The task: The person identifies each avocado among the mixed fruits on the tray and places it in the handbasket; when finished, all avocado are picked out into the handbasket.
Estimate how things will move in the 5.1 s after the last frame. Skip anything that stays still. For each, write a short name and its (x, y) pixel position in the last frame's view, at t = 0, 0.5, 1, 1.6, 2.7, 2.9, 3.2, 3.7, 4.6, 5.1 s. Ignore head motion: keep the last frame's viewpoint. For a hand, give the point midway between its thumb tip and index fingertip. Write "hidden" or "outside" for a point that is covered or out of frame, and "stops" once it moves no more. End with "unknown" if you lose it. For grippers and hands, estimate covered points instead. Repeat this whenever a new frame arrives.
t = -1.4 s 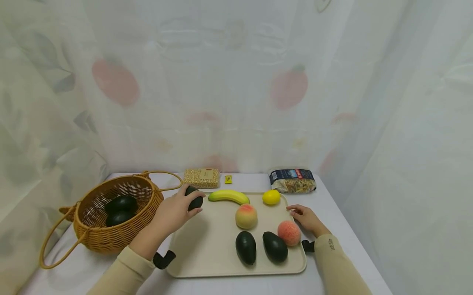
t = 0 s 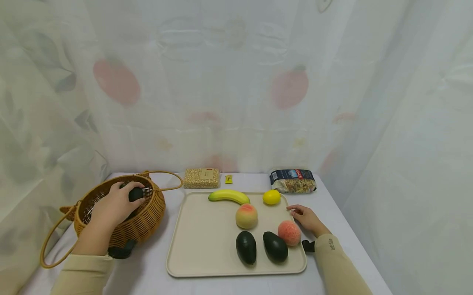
dark green avocado: (133, 193) (127, 204) (129, 205) hidden (128, 206) stops
left hand: (136, 194) (128, 204) (128, 203) (138, 192) (189, 202) (198, 205) (210, 207) (234, 220) (275, 250) (282, 262)

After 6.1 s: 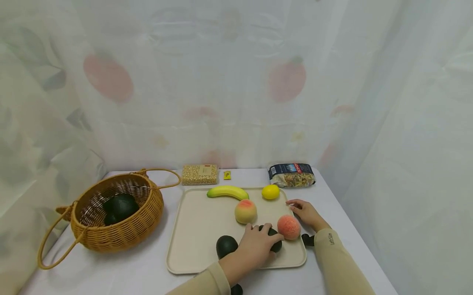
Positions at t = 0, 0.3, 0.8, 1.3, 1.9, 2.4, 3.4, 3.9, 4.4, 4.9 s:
dark green avocado: (271, 239) (266, 230) (250, 212) (232, 202) (200, 189) (172, 182) (120, 183) (118, 194) (126, 195) (141, 195)
left hand: (276, 249) (271, 237) (254, 217) (236, 208) (204, 192) (176, 183) (123, 180) (118, 190) (123, 194) (137, 183)

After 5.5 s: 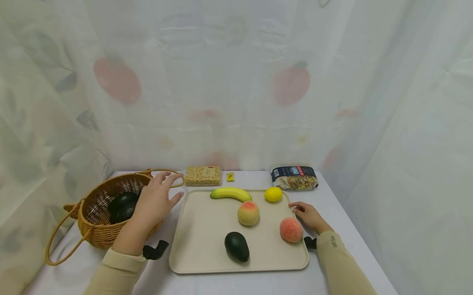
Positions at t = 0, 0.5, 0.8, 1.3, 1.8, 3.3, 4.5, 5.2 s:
dark green avocado: (236, 247) (236, 247) (236, 247) (236, 247) (237, 247) (230, 229) (176, 188) (141, 191)
left hand: (176, 185) (202, 198) (213, 209) (232, 236) (240, 253) (232, 235) (176, 185) (138, 184)

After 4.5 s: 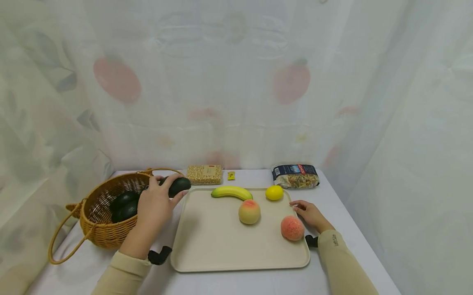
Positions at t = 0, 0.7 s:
dark green avocado: (177, 187) (143, 191)
left hand: (177, 184) (139, 183)

